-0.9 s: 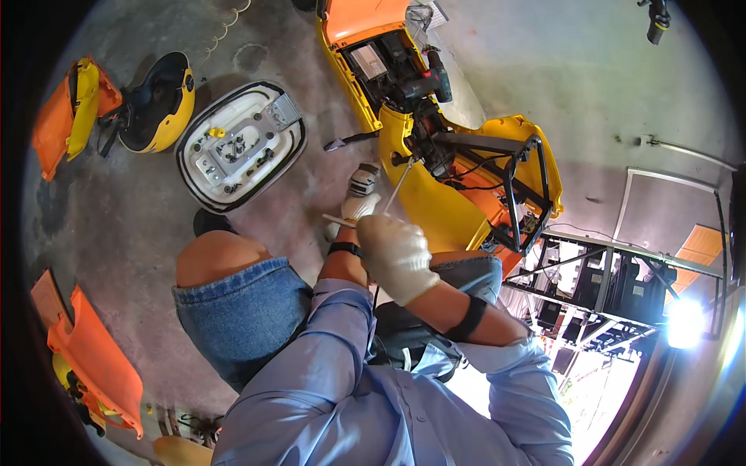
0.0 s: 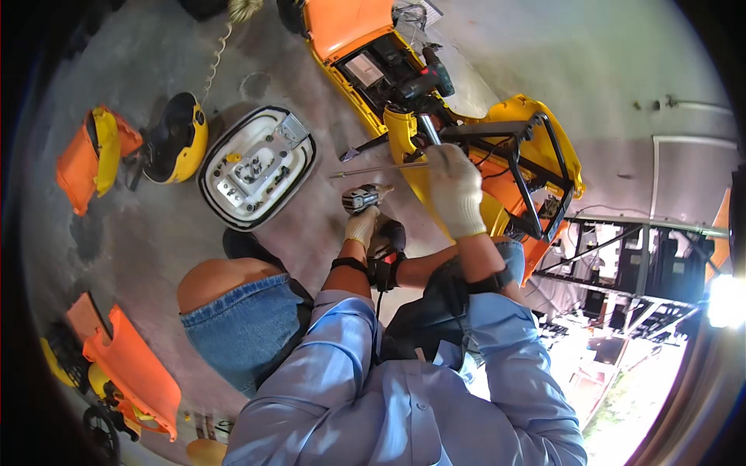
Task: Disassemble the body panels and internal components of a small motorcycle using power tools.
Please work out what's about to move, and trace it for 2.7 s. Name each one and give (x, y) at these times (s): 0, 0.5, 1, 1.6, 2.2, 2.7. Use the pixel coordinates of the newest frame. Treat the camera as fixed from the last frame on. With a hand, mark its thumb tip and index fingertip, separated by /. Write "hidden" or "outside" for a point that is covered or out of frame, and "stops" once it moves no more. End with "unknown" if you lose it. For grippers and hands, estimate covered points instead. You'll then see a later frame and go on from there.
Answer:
cordless impact driver: (371, 212) (350, 187) (372, 208) (368, 211) (372, 195) (368, 199)
metal T-handle socket wrench: (434, 142) (492, 117) (516, 207) (486, 199) (462, 196) (467, 182)
left hand: (377, 210)/(376, 215) (350, 176)/(351, 178) (376, 199)/(377, 205) (379, 209)/(377, 215) (382, 194)/(381, 198) (385, 193)/(383, 195)
right hand: (431, 158)/(432, 152) (501, 190)/(493, 164) (461, 198)/(438, 204) (458, 173)/(428, 182) (443, 165)/(418, 165) (462, 158)/(448, 160)

